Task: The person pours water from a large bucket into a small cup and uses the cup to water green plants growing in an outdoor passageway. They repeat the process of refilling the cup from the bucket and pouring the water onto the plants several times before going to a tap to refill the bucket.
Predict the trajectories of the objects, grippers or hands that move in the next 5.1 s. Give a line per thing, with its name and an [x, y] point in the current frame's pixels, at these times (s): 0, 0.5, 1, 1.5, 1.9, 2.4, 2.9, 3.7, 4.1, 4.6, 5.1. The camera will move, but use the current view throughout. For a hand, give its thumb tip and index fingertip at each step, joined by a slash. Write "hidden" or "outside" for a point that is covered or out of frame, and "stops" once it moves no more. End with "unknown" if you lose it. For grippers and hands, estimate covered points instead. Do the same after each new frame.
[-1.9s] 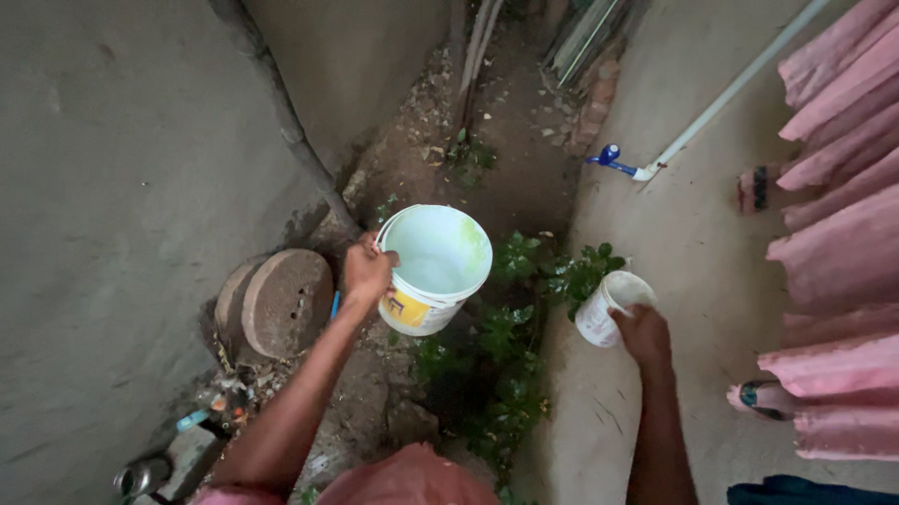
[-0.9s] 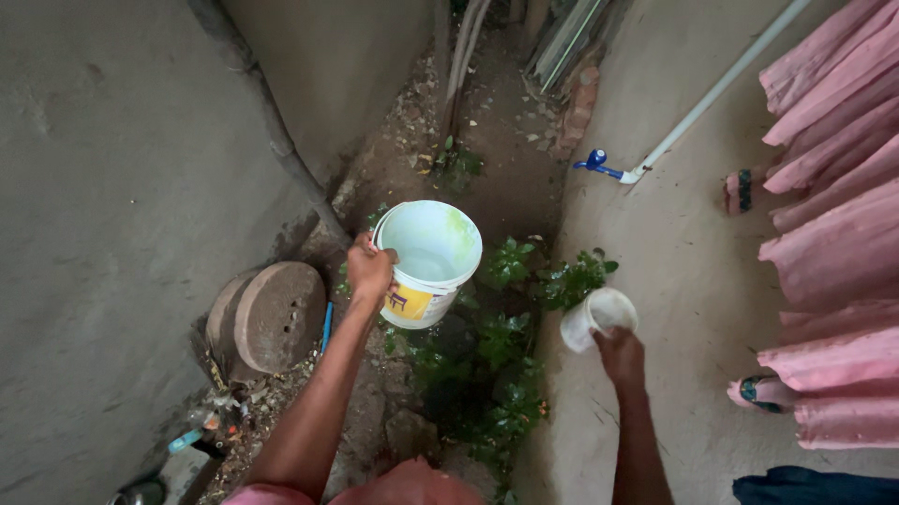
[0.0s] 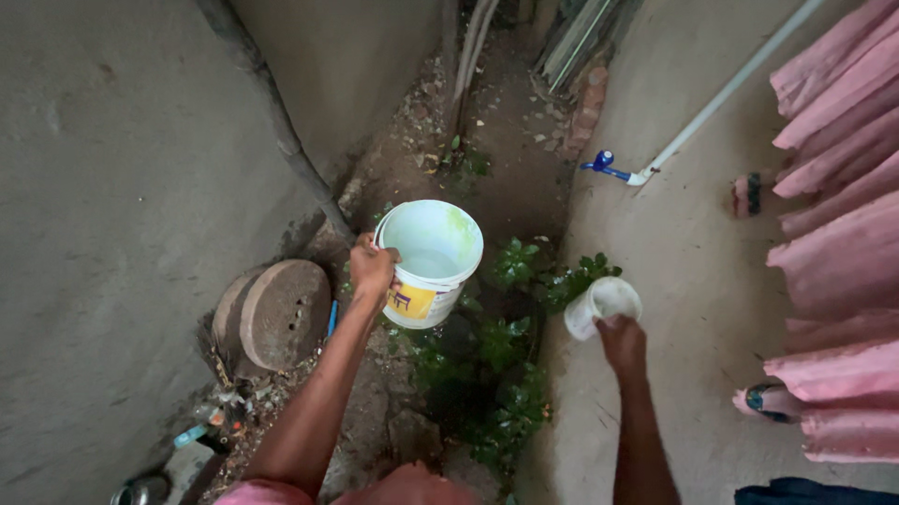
white bucket with yellow and purple label: [427, 262] [408, 274] [339, 310] [323, 323] [322, 313] [259, 309] [186, 361] [238, 335] [251, 355] [249, 371] [238, 370]
small white plastic cup: [601, 307] [552, 365] [528, 336] [549, 337] [558, 310] [467, 358] [427, 334] [427, 343] [461, 427] [455, 366] [446, 380]
left hand: [396, 255]/[389, 241] [373, 267]/[373, 251] [300, 306]/[302, 298] [283, 327]/[279, 315] [283, 315]/[276, 302] [218, 319]/[209, 308] [141, 375]/[132, 366] [203, 344]/[197, 333] [213, 354]/[204, 351] [210, 375]/[204, 368] [199, 376]/[193, 364]
right hand: [592, 316]/[601, 321] [546, 338]/[560, 334] [522, 335]/[530, 333] [546, 313]/[554, 302] [549, 312]/[565, 313] [460, 331]/[476, 335] [422, 344]/[434, 346] [423, 361]/[437, 355] [444, 396]/[461, 394] [449, 379]/[462, 374] [430, 355]/[445, 353]

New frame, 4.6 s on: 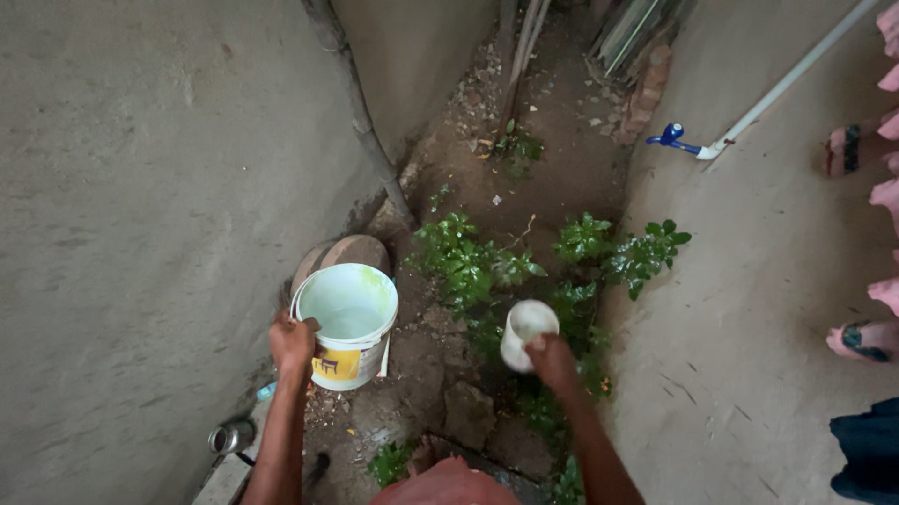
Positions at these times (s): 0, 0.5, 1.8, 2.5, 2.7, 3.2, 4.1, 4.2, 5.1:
white bucket with yellow and purple label: [346, 324] [338, 321] [323, 334] [325, 333] [325, 333] [329, 334] [328, 346] [328, 353] [307, 423]
small white plastic cup: [528, 335] [517, 348] [485, 326] [474, 317] [460, 330] [502, 384] [513, 390] [508, 360] [529, 464]
left hand: [314, 325]/[308, 319] [307, 323]/[300, 313] [291, 338]/[285, 328] [294, 337]/[287, 327] [293, 338]/[288, 328] [298, 335]/[294, 323] [296, 354]/[288, 339] [296, 358]/[290, 346] [269, 439]/[264, 426]
right hand: [523, 347]/[534, 343] [503, 324]/[516, 323] [482, 336]/[490, 332] [468, 317]/[481, 310] [459, 344]/[468, 340] [485, 355]/[494, 349] [493, 356]/[507, 356] [491, 327]/[505, 328] [504, 436]/[525, 437]

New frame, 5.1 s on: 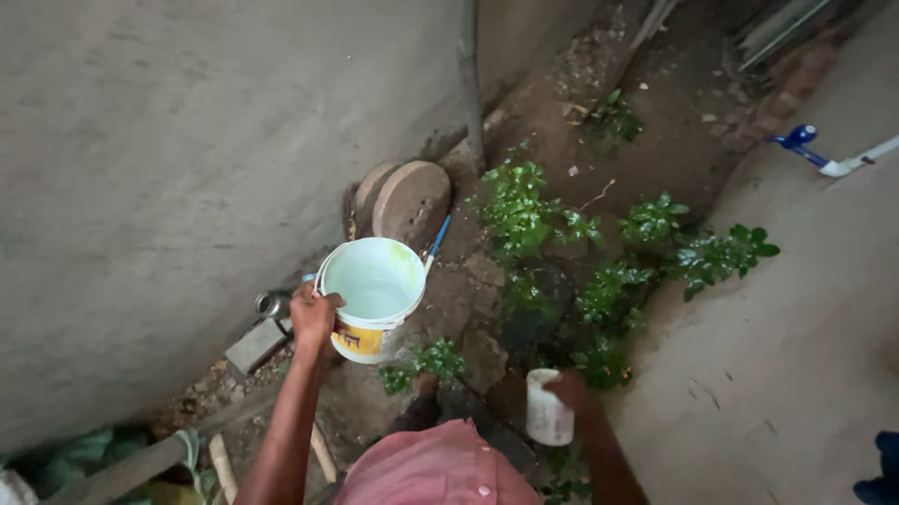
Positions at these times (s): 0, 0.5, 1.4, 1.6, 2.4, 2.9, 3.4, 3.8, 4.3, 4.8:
white bucket with yellow and purple label: [371, 297] [351, 321] [380, 261] [386, 261] [394, 261] [392, 265] [395, 259] [385, 263] [376, 263] [370, 265]
small white plastic cup: [549, 407] [564, 276] [567, 271] [560, 283] [587, 298] [558, 398] [561, 269] [539, 399] [547, 241] [532, 364]
left hand: [338, 299]/[335, 287] [320, 325]/[314, 312] [350, 262]/[346, 248] [357, 260]/[350, 248] [366, 258]/[362, 249] [364, 261]/[360, 248] [367, 256]/[361, 244] [355, 261]/[353, 252] [346, 262]/[341, 250] [339, 265]/[334, 251]
right hand: [534, 376]/[552, 384] [557, 288]/[573, 281] [566, 269]/[578, 271] [553, 294]/[571, 288] [579, 303]/[593, 304] [548, 362]/[560, 366] [557, 277]/[571, 278] [528, 365]/[540, 369] [536, 248]/[549, 246] [520, 337]/[535, 343]

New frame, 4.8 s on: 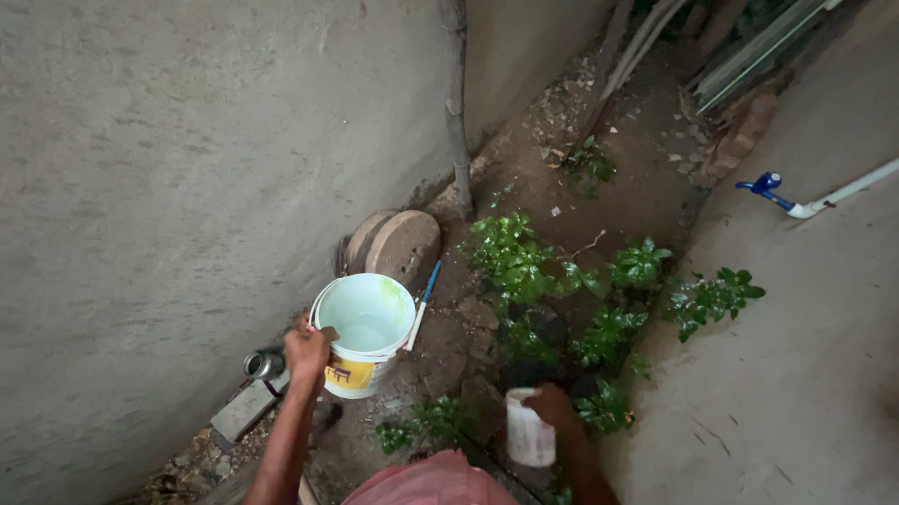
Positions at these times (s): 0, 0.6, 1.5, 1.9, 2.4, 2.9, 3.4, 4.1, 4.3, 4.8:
white bucket with yellow and purple label: [362, 332] [363, 335] [366, 341] [365, 341] [365, 343] [365, 347] [366, 348] [373, 350] [378, 349] [397, 340]
small white plastic cup: [530, 426] [530, 293] [558, 325] [548, 447] [563, 345] [550, 452] [531, 346] [557, 371] [532, 370] [504, 418]
left hand: [331, 335]/[326, 319] [331, 336]/[327, 324] [336, 342]/[332, 329] [335, 340]/[328, 329] [337, 341]/[331, 332] [335, 345]/[332, 336] [337, 346]/[332, 334] [342, 347]/[341, 332] [346, 345]/[342, 329] [359, 334]/[359, 307]
right hand: [517, 397]/[532, 403] [524, 307]/[536, 305] [555, 329]/[564, 332] [543, 418]/[553, 427] [552, 341]/[565, 344] [535, 410]/[549, 411] [525, 355]/[536, 357] [553, 330]/[565, 335] [537, 335]/[551, 340] [496, 427]/[509, 416]

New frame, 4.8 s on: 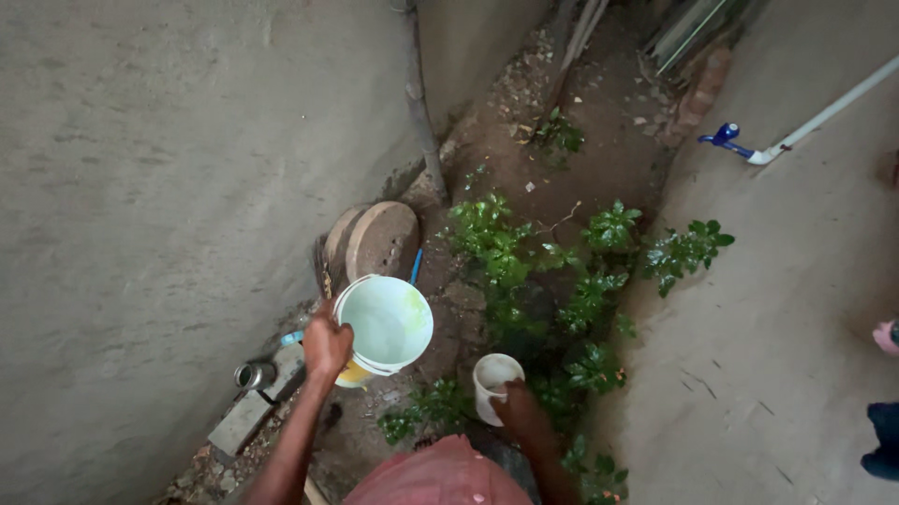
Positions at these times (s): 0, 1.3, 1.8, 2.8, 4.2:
white bucket with yellow and purple label: [381, 328] [413, 238] [417, 248] [345, 356] [417, 309]
small white plastic cup: [497, 389] [440, 341] [438, 366] [522, 379] [519, 337]
left hand: [342, 327]/[338, 301] [387, 264]/[411, 228] [384, 274]/[413, 241] [308, 354]/[303, 339] [383, 300]/[384, 280]
right hand: [490, 398]/[502, 386] [438, 365]/[446, 357] [435, 388]/[444, 385] [514, 358]/[527, 356] [515, 344]/[527, 343]

